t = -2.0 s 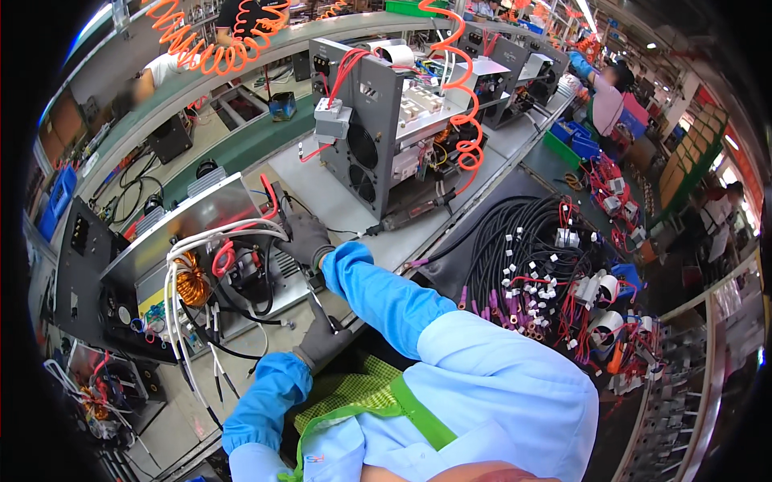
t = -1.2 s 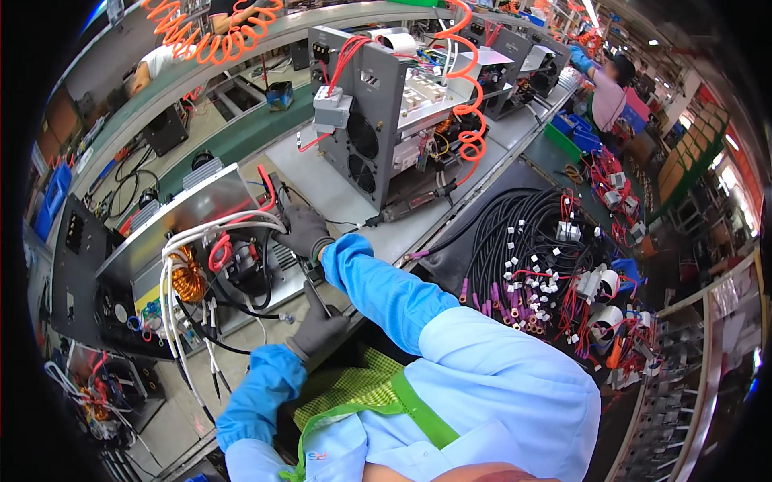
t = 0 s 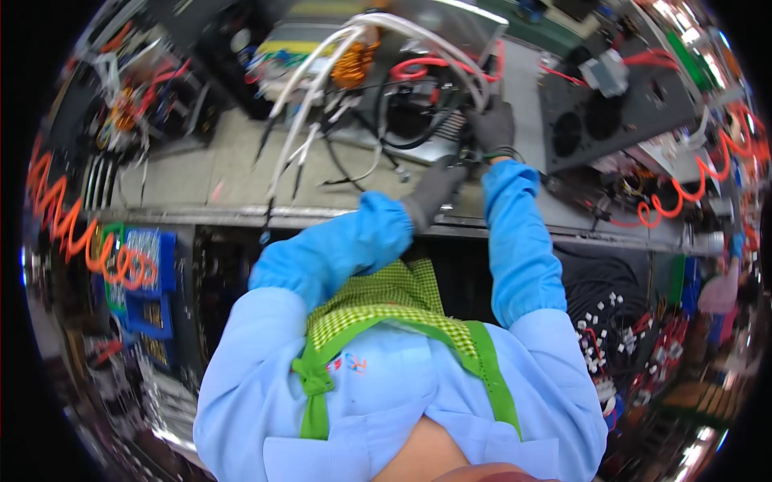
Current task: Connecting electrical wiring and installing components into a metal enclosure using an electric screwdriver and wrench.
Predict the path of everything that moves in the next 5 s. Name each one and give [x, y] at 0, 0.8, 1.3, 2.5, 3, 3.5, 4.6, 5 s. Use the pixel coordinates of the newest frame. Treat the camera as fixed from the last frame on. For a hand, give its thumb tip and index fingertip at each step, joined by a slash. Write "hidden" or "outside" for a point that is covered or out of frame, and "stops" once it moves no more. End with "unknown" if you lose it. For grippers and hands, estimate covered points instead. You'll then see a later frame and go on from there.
large silver combination wrench: [344, 211] [204, 274] [180, 318] stops
flat metal support bar: hidden hidden hidden [368, 282] [491, 171] [410, 130] [435, 141] [417, 142]
left hand: [465, 171]/[461, 160] [223, 308]/[211, 292] [173, 351]/[161, 351] [355, 299]/[359, 286] [417, 184]/[420, 172] [434, 200]/[435, 189] [453, 158]/[454, 149] [465, 149]/[456, 138]
right hand: [463, 109]/[483, 105] [487, 100]/[498, 96] [482, 95]/[497, 87] [418, 274]/[387, 254] [554, 234]/[560, 232] [444, 151]/[456, 152] [441, 132]/[448, 131] [444, 138]/[452, 138]

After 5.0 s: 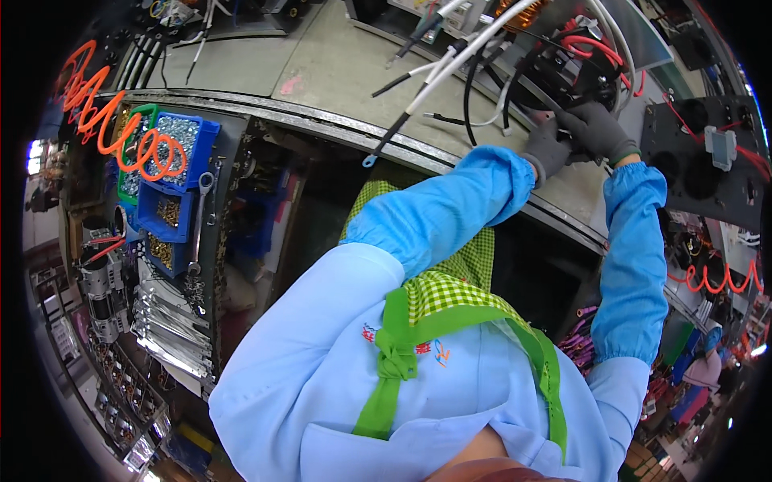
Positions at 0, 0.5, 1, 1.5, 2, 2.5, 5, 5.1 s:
flat metal support bar: [531, 111] [528, 112] [507, 96] [522, 104] [519, 104] [520, 100] hidden hidden
left hand: [576, 139]/[568, 124] [573, 144]/[572, 142] [566, 151]/[564, 137] [566, 146]/[564, 137] [568, 149]/[563, 141] [570, 151]/[569, 142] [146, 204]/[144, 200] [147, 187]/[149, 179]
right hand: [563, 120]/[566, 123] [561, 119]/[563, 121] [573, 142]/[579, 125] [574, 142]/[577, 121] [569, 142]/[573, 122] [572, 141]/[577, 121] [645, 262]/[651, 246] [650, 267]/[657, 251]

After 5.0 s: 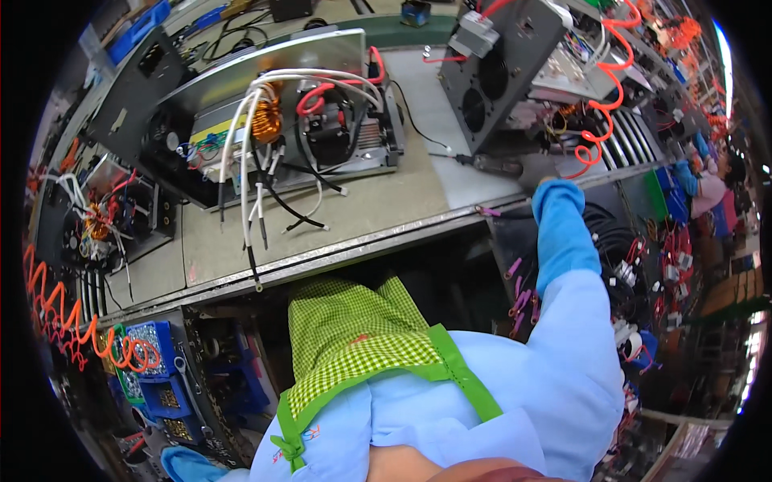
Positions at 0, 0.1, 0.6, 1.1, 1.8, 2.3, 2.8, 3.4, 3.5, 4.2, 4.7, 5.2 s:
gray pneumatic screwdriver with long bit: [495, 165] [495, 165] [641, 215] [492, 267] [479, 243] [503, 229] [509, 195] [511, 185] [516, 185] [520, 192] [514, 225] [513, 228]
left hand: [150, 404]/[147, 402] [143, 389]/[142, 384] [281, 190]/[288, 183] [417, 132]/[430, 147] [444, 135]/[453, 146] [484, 90]/[483, 74] [523, 77]/[505, 70] [535, 86]/[521, 82] [541, 90]/[524, 85] [518, 106]/[527, 98] [523, 123]/[524, 126] [532, 119]/[528, 135]
right hand: [530, 179]/[525, 164] [534, 178]/[530, 162] [644, 260]/[638, 252] [503, 304]/[495, 297] [498, 270]/[483, 277] [517, 251]/[493, 249] [527, 210]/[500, 208] [530, 196]/[497, 187] [533, 197]/[499, 185] [542, 200]/[509, 186] [529, 240]/[500, 233] [527, 247]/[500, 242]

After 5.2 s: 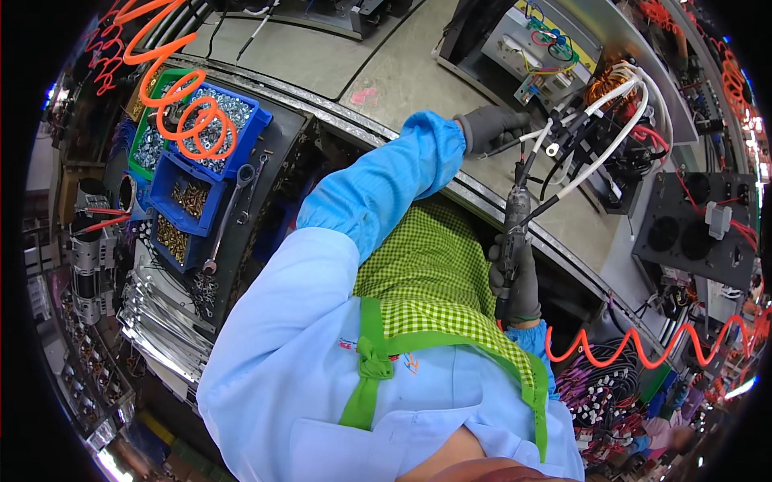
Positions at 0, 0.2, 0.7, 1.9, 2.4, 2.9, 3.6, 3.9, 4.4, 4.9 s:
gray pneumatic screwdriver with long bit: [514, 225] [512, 223] [511, 193] [485, 175] [536, 231] [505, 207] stops
pneumatic driver with green hose fitting: hidden hidden hidden hidden hidden hidden hidden hidden [329, 55] [190, 186]
left hand: [528, 118]/[525, 134] [526, 121]/[522, 136] [519, 119]/[529, 118] [478, 110]/[482, 90] [518, 278]/[533, 251] [468, 159]/[473, 131] [495, 150]/[501, 137] [504, 145]/[508, 139] [476, 173]/[490, 152] [288, 119]/[296, 115]
right hand: [527, 244]/[499, 240] [529, 242]/[497, 239] [530, 198]/[494, 196] [503, 184]/[472, 180] [550, 257]/[551, 238] [509, 170]/[522, 158] [511, 173]/[531, 160] [516, 171]/[534, 161] [627, 299]/[628, 305] [605, 183]/[627, 173]

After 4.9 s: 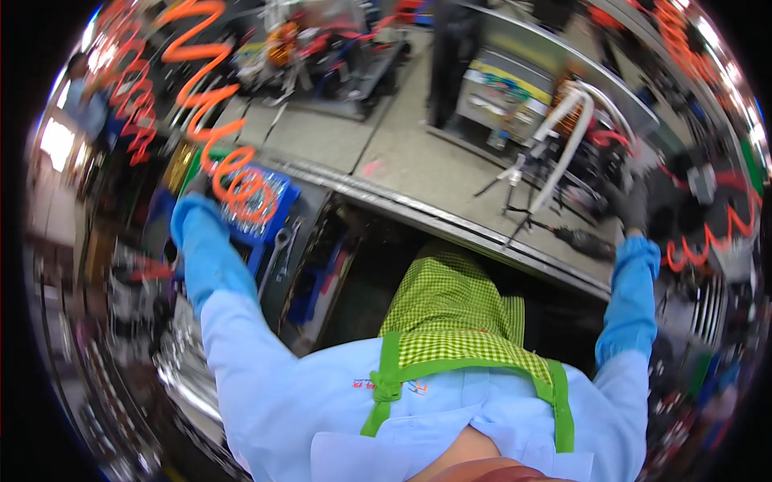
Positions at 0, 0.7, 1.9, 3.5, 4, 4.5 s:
pneumatic driver with green hose fitting: [200, 183] [233, 203] [469, 174] [360, 137] [233, 142] [160, 155]
left hand: [297, 120]/[304, 116] [212, 207]/[245, 188] [491, 158]/[492, 170] [360, 106]/[383, 116] [168, 209]/[146, 206] [114, 136]/[100, 125]
right hand: [610, 185]/[633, 174] [548, 144]/[560, 138] [515, 98]/[544, 84] [638, 284]/[649, 285] [578, 196]/[585, 189] [545, 238]/[552, 225]

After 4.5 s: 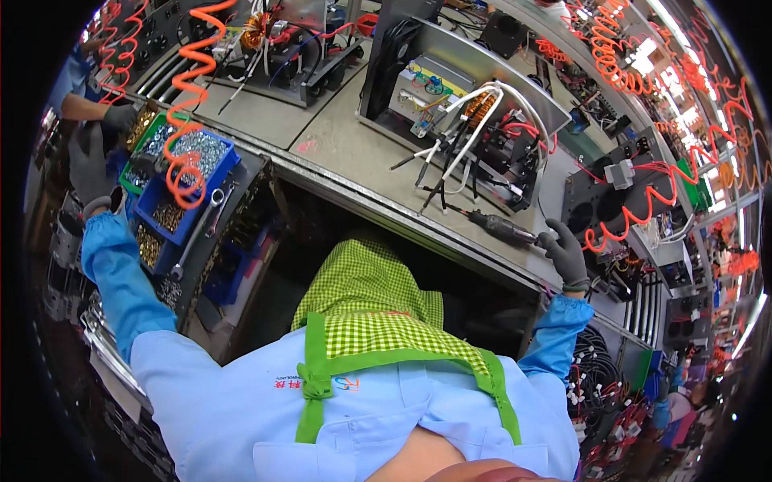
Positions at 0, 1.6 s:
left hand: [96, 147]/[82, 136] [164, 322]/[175, 323]
right hand: [541, 234]/[547, 221] [396, 340]/[396, 321]

